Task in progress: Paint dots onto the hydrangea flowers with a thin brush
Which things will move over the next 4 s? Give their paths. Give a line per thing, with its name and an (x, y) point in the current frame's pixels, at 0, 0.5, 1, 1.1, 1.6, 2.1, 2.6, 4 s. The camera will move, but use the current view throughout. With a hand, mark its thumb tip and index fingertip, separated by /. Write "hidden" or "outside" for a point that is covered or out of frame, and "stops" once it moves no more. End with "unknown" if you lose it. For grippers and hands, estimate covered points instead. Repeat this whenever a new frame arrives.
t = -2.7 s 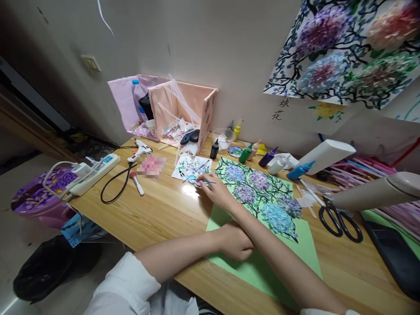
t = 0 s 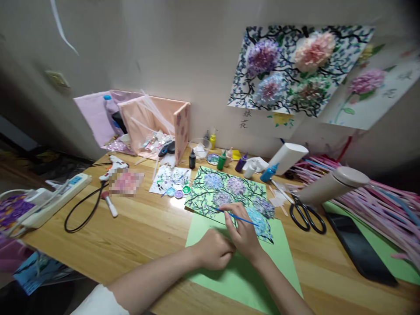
thin blue paintbrush: (238, 217) (177, 188) (213, 189) (241, 187) (264, 222) (258, 228) (257, 226) (263, 224)
left hand: (227, 253)/(226, 257) (223, 240)/(220, 239) (225, 246)/(222, 248) (223, 245)/(221, 249) (222, 239)/(223, 248) stops
right hand: (226, 214)/(218, 211) (172, 190)/(171, 193) (202, 187)/(198, 188) (232, 188)/(230, 192) (257, 220)/(251, 218) (248, 222)/(243, 218) (247, 222)/(242, 219) (254, 220)/(246, 217)

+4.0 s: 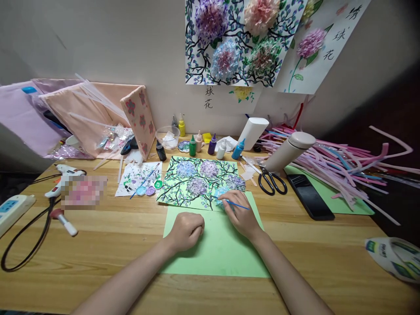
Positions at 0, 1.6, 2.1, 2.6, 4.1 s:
thin blue paintbrush: (232, 203) (196, 205) (142, 192) (143, 190) (228, 191)
left hand: (197, 227)/(199, 235) (203, 231)/(206, 230) unknown
right hand: (224, 201)/(217, 200) (187, 206)/(179, 205) (138, 193)/(138, 195) (139, 192)/(138, 194) (222, 191)/(218, 194)

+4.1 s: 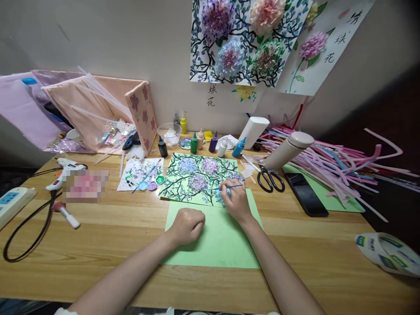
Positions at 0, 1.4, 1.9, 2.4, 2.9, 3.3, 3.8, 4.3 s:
thin blue paintbrush: (229, 187) (166, 186) (147, 189) (223, 184) (240, 207) (235, 206) (236, 205) (234, 222)
left hand: (198, 222)/(198, 230) (206, 231)/(208, 230) (208, 239)/(212, 234) (202, 229)/(200, 233) (196, 218)/(198, 227) (198, 220)/(198, 229) (199, 221)/(198, 230) (259, 239)/(259, 264)
right hand: (223, 187)/(220, 190) (158, 189)/(153, 191) (142, 190)/(139, 193) (210, 182)/(203, 183) (231, 202)/(226, 205) (227, 203)/(223, 205) (228, 203)/(223, 205) (232, 227)/(221, 218)

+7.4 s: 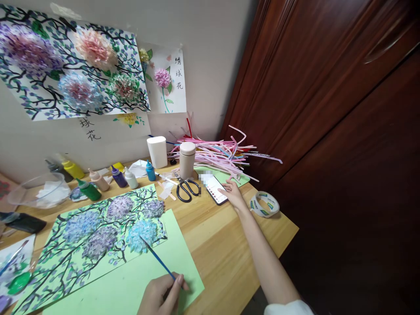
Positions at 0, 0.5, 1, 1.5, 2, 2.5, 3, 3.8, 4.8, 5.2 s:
thin blue paintbrush: (159, 260) (160, 260) (161, 261) (161, 262) (161, 260) (161, 260) (156, 255) outside outside (96, 223)
left hand: (183, 275)/(187, 294) (183, 275)/(187, 294) (183, 276)/(188, 295) (183, 274)/(188, 295) (182, 275)/(188, 294) (182, 275)/(188, 295) (174, 271)/(183, 290) outside outside outside
right hand: (219, 187)/(225, 181) (221, 192)/(223, 183) (223, 197)/(225, 184) (218, 199)/(222, 184) (219, 184)/(219, 182) (217, 186)/(211, 181) (197, 212)/(190, 208) outside outside (91, 221)/(97, 226)

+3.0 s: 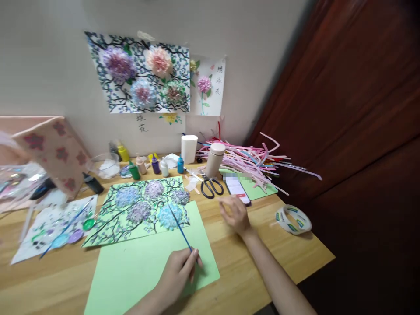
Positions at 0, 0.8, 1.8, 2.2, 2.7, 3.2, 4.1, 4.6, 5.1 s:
thin blue paintbrush: (182, 232) (36, 245) (43, 222) (148, 190) (151, 196) (152, 197) (153, 195) (152, 195) (147, 196)
left hand: (198, 248)/(202, 268) (107, 301)/(106, 296) (91, 263)/(97, 276) (95, 254)/(101, 269) stops
right hand: (222, 205)/(216, 199) (28, 249)/(29, 252) (46, 213)/(47, 220) (146, 188)/(147, 193) (149, 190)/(151, 198) (149, 191)/(152, 199) (149, 190)/(152, 198) (149, 192)/(152, 199) (146, 191)/(147, 199)

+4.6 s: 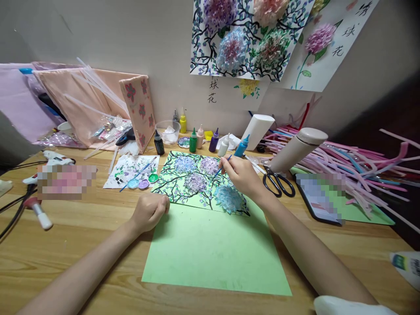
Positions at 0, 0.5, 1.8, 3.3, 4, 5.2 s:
thin blue paintbrush: (223, 164) (224, 163) (216, 163) (234, 177) (149, 180) (218, 183)
left hand: (165, 198)/(166, 215) (166, 200)/(166, 216) (169, 205)/(164, 220) (168, 201)/(167, 217) (172, 209)/(166, 221) (168, 201)/(166, 216)
right hand: (222, 159)/(221, 170) (226, 156)/(221, 166) (222, 156)/(215, 164) (238, 173)/(231, 181) (152, 181)/(144, 184) (222, 178)/(219, 188)

